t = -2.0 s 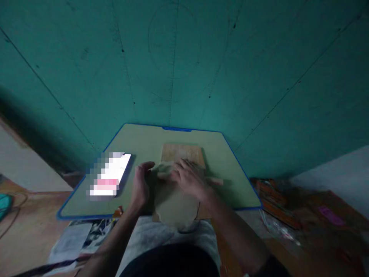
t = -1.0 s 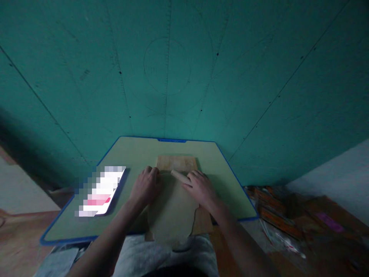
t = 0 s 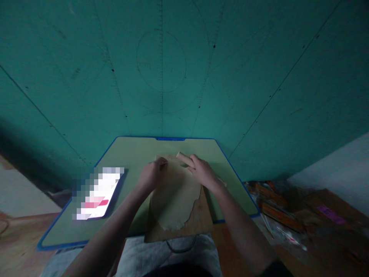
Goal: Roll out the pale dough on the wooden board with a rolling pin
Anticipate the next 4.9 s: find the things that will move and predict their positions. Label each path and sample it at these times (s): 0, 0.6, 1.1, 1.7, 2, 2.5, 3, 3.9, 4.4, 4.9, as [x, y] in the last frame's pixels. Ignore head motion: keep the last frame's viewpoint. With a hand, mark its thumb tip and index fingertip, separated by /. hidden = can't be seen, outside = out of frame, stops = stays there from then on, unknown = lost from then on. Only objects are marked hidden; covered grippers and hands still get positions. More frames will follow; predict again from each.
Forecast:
wooden rolling pin: [199, 168] [203, 171] [211, 166] [209, 179] [197, 177] [174, 195] [175, 198] [177, 185] [180, 178] [180, 178]
left hand: [165, 164]/[167, 164] [178, 239]/[182, 207] [160, 236]/[184, 216] [143, 216]/[150, 194] [157, 214]/[151, 187] [134, 201]/[134, 188] [137, 204]/[140, 191] [143, 202]/[145, 195] stops
right hand: [189, 169]/[187, 163] [194, 171]/[191, 166] [200, 165]/[200, 162] [190, 171]/[195, 171] [183, 172]/[184, 169] [148, 194]/[149, 181] [159, 202]/[152, 186] [165, 193]/[160, 177] [172, 179]/[170, 172] [169, 180]/[170, 169]

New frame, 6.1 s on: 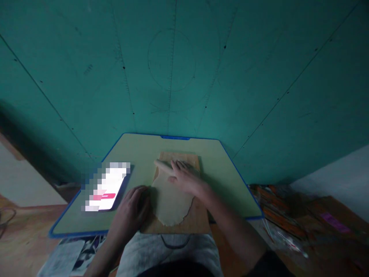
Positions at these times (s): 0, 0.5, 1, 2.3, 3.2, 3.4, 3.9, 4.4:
wooden rolling pin: [182, 177] [179, 179] hidden [177, 180] [179, 178] [180, 186] [170, 192] [170, 188]
left hand: [148, 198]/[150, 190] [148, 197]/[150, 190] [154, 199]/[153, 186] stops

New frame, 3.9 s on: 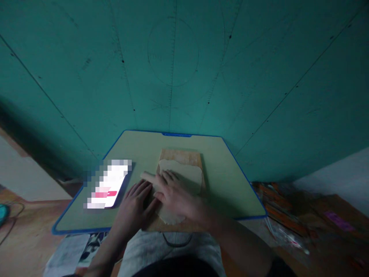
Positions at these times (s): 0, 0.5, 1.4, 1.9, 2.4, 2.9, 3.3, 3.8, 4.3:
wooden rolling pin: [172, 189] [172, 185] [183, 172] [181, 179] [179, 187] [179, 181] [178, 182] [178, 177] [179, 171]
right hand: [156, 186]/[154, 172] [161, 187]/[157, 174] [164, 175]/[176, 159] [160, 179]/[169, 162] [155, 186]/[165, 165] [159, 181]/[167, 163] [160, 182]/[168, 163] [163, 181]/[166, 162] [165, 177]/[168, 163]

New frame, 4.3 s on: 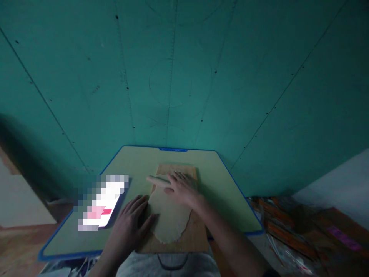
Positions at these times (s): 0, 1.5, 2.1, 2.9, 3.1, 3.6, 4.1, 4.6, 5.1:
wooden rolling pin: [175, 187] [182, 194] [186, 204] [184, 188] [184, 193] [185, 188] [186, 191] [188, 187] [191, 186]
right hand: [161, 194]/[165, 179] [170, 193]/[173, 185] [171, 208]/[170, 196] [164, 178]/[169, 172] [161, 189]/[168, 179] [165, 181]/[170, 176] [170, 187]/[176, 182] [174, 182]/[180, 177] [178, 180]/[183, 179]

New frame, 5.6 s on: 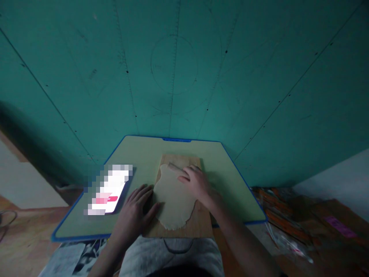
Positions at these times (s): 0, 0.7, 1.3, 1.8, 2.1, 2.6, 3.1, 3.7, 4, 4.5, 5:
wooden rolling pin: [193, 178] [191, 173] [190, 172] [186, 189] [187, 179] [186, 186] [185, 179] [185, 183] [186, 188] [185, 174] [187, 191]
right hand: [180, 177]/[183, 176] [182, 158]/[185, 160] [175, 163]/[178, 158] [166, 204]/[170, 183] [170, 182]/[173, 169] [171, 195]/[173, 179] [170, 185]/[175, 174] [171, 193]/[175, 180] [171, 208]/[175, 183] [171, 173]/[176, 163] [175, 204]/[177, 185]

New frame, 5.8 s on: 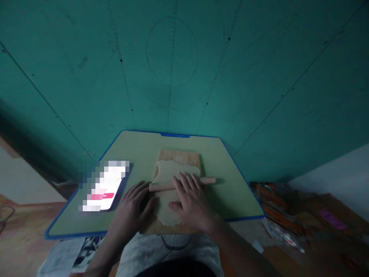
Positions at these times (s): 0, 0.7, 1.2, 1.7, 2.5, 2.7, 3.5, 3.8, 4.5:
wooden rolling pin: [183, 184] [182, 183] [181, 175] [187, 176] [184, 168] [185, 169] [182, 168] [180, 185] [182, 186]
right hand: [166, 204]/[172, 178] [167, 206]/[171, 179] [167, 182]/[171, 167] [174, 171]/[179, 163] [173, 164]/[177, 159] [173, 165]/[176, 161] [170, 166]/[175, 159] [162, 206]/[167, 180] [172, 191]/[173, 183]

